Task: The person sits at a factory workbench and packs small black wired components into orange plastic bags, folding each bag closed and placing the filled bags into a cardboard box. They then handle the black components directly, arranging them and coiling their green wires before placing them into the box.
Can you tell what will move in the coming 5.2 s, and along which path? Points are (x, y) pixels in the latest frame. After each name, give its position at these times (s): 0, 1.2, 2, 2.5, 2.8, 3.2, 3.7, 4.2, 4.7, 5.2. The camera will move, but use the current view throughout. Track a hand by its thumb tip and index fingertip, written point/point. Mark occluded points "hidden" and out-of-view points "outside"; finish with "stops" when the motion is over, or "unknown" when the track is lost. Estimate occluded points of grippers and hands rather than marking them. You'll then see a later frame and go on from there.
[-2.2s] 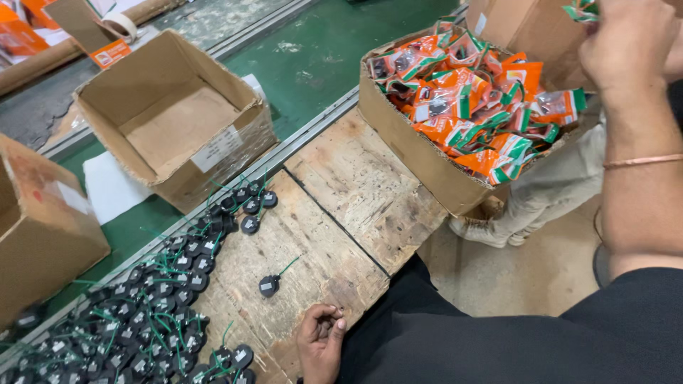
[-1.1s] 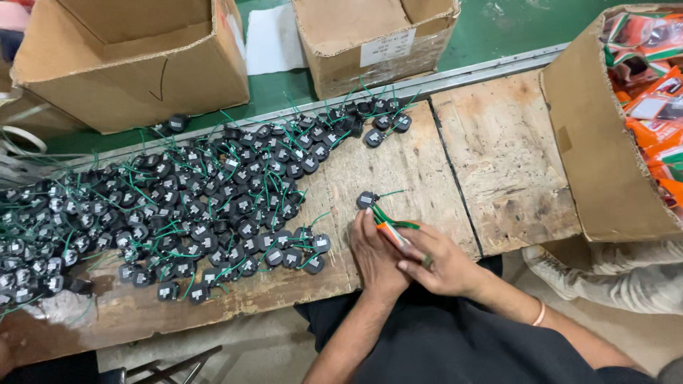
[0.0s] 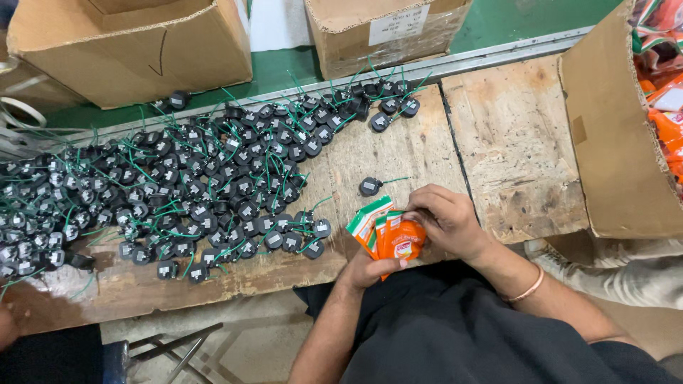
first stack of orange plastic bags: (376, 229) (436, 280) (368, 265) (344, 238) (372, 247) (386, 250) (382, 250) (377, 238) (387, 240) (387, 236)
orange plastic bag: (401, 238) (440, 274) (378, 250) (367, 234) (388, 236) (398, 252) (476, 271) outside hidden hidden
black component with green wire: (369, 187) (369, 187) (384, 210) (393, 226) (425, 221) hidden hidden hidden hidden hidden
left hand: (401, 267)/(413, 230) (418, 291)/(423, 246) (385, 242)/(369, 222) (398, 237)/(382, 221) (406, 240)/(377, 215) (410, 240)/(383, 220) (413, 273)/(405, 237) (408, 255)/(402, 225) (411, 258)/(405, 219) (411, 268)/(411, 220)
right hand: (411, 215)/(413, 205) (428, 287)/(403, 248) (426, 209)/(417, 204) (404, 245)/(401, 225) (434, 233)/(431, 215) (401, 246)/(398, 230) (505, 273)/(501, 261) outside (531, 230)/(522, 204) (426, 247)/(424, 236)

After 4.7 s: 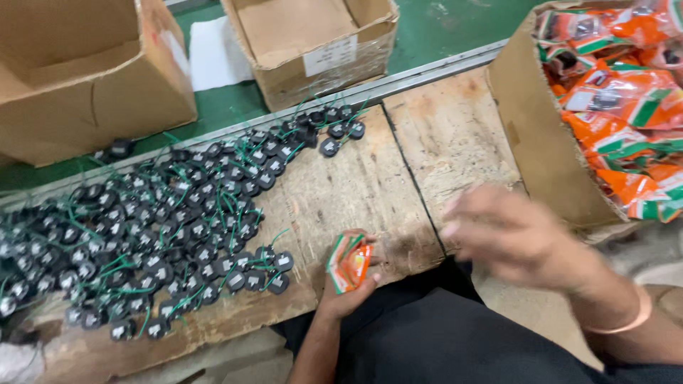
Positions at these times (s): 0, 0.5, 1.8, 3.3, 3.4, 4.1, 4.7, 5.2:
first stack of orange plastic bags: (350, 263) (350, 258) (339, 255) (354, 277) (352, 276) (337, 270) (358, 264) (346, 256)
orange plastic bag: hidden (372, 264) (344, 245) (366, 280) (362, 270) (648, 31) hidden hidden
left hand: (375, 278)/(365, 240) (377, 288)/(372, 239) (364, 252)/(335, 236) (377, 268)/(343, 246) (383, 271)/(341, 246) (375, 281)/(356, 248) (381, 289)/(366, 238) (376, 287)/(369, 240)
right hand: (471, 240)/(456, 219) (383, 267)/(379, 257) (371, 192)/(364, 180) (367, 272)/(360, 254) (369, 285)/(361, 260) (638, 64)/(643, 68) (417, 269)/(398, 252) (381, 264)/(378, 255)

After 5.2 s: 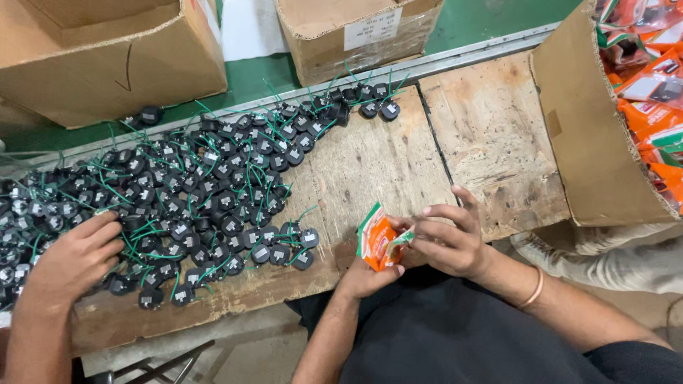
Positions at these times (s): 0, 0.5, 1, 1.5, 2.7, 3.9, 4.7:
first stack of orange plastic bags: (372, 238) (369, 241) (368, 234) (428, 268) (346, 266) (366, 241) (378, 246)
orange plastic bag: (396, 246) (387, 245) (391, 242) (434, 260) (355, 250) (413, 263) hidden
black component with green wire: (382, 91) (382, 91) (382, 91) (382, 91) (369, 232) hidden hidden
left hand: (401, 270)/(396, 223) (401, 273)/(401, 229) (402, 270)/(396, 221) (413, 270)/(415, 232) (383, 245)/(372, 229) (401, 267)/(373, 227) (402, 259)/(381, 223)
right hand: (413, 247)/(412, 238) (396, 254)/(396, 243) (411, 258)/(405, 247) (424, 285)/(403, 254) (390, 248)/(383, 233) (431, 260)/(419, 246) (515, 198)/(506, 180)

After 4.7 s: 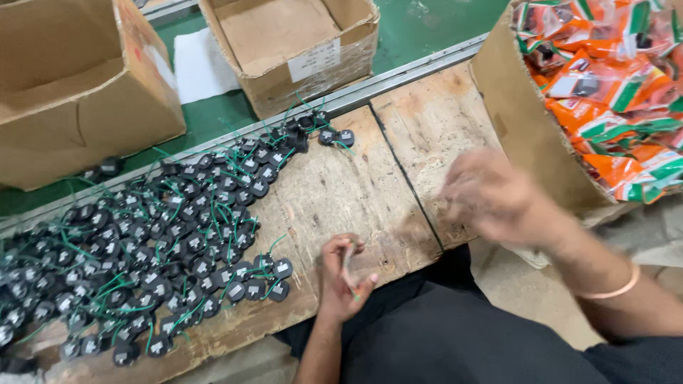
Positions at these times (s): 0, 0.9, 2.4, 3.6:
first stack of orange plastic bags: (349, 267) (367, 273) (326, 278) (369, 283)
black component with green wire: (328, 137) (328, 137) (340, 259) hidden
left hand: (374, 275)/(349, 243) (380, 281)/(367, 243) (354, 271)/(333, 262) (381, 311)/(356, 247)
right hand: (464, 205)/(450, 190) (388, 273)/(384, 276) (357, 272)/(349, 258) (393, 292)/(383, 284)

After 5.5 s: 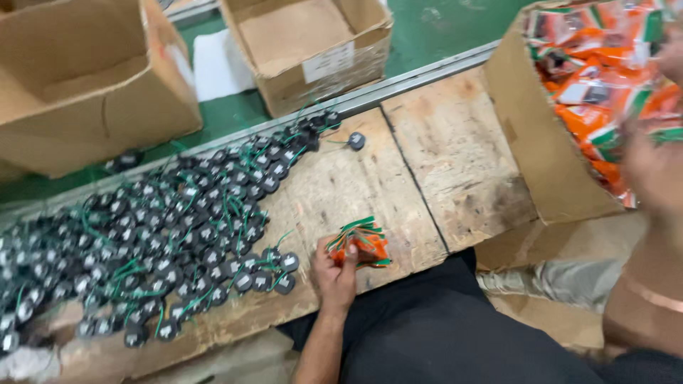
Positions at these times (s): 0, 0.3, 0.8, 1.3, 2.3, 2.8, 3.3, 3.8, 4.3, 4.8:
second stack of orange plastic bags: (359, 244) (372, 253) (380, 296) (372, 286) (344, 302) (343, 311) (341, 328) (405, 297) (321, 276) (353, 284)
orange plastic bag: hidden hidden hidden (395, 264) (392, 286) (391, 297) (375, 280) (408, 286) (331, 259) (359, 270)
black component with green wire: (355, 141) (355, 141) (355, 141) (355, 141) (355, 141) (355, 141) (355, 141) (355, 141) (367, 196) (380, 257)
left hand: (354, 246)/(347, 241) (366, 262)/(357, 258) (384, 330)/(393, 257) (394, 307)/(385, 285) (377, 290)/(373, 291) (378, 301)/(373, 297) (365, 299)/(356, 283) (400, 301)/(388, 264) (343, 258)/(313, 248) (372, 264)/(357, 251)
right hand: (599, 114)/(626, 70) (392, 263)/(390, 242) (388, 284)/(381, 262) (404, 243)/(398, 234) (397, 269)/(411, 257) (396, 274)/(402, 274) (391, 299)/(380, 274) (416, 309)/(389, 300) (333, 142)/(319, 135) (378, 241)/(373, 238)

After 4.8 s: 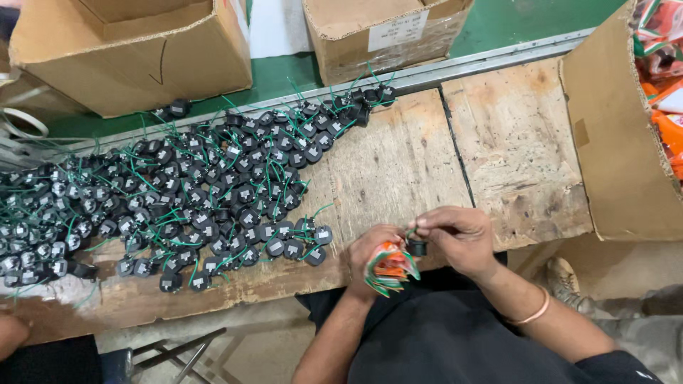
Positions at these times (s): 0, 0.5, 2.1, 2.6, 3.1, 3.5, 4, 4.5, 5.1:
second stack of orange plastic bags: (387, 269) (365, 230) (371, 241) (374, 240) (416, 258) (339, 249) (398, 287) (387, 253) (422, 312)
orange plastic bag: (396, 256) (386, 233) hidden hidden hidden hidden hidden hidden hidden
orange plastic bag: hidden hidden hidden hidden hidden (415, 231) (428, 249) (429, 268) (429, 269)
black component with green wire: (416, 246) (410, 231) hidden hidden hidden hidden hidden hidden hidden
left hand: (410, 252)/(398, 236) (408, 247)/(391, 220) (402, 251)/(385, 212) (401, 246)/(382, 209) (442, 299)/(434, 245) (374, 258)/(354, 239) (418, 285)/(392, 255) (417, 271)/(408, 249) (420, 291)/(412, 272)

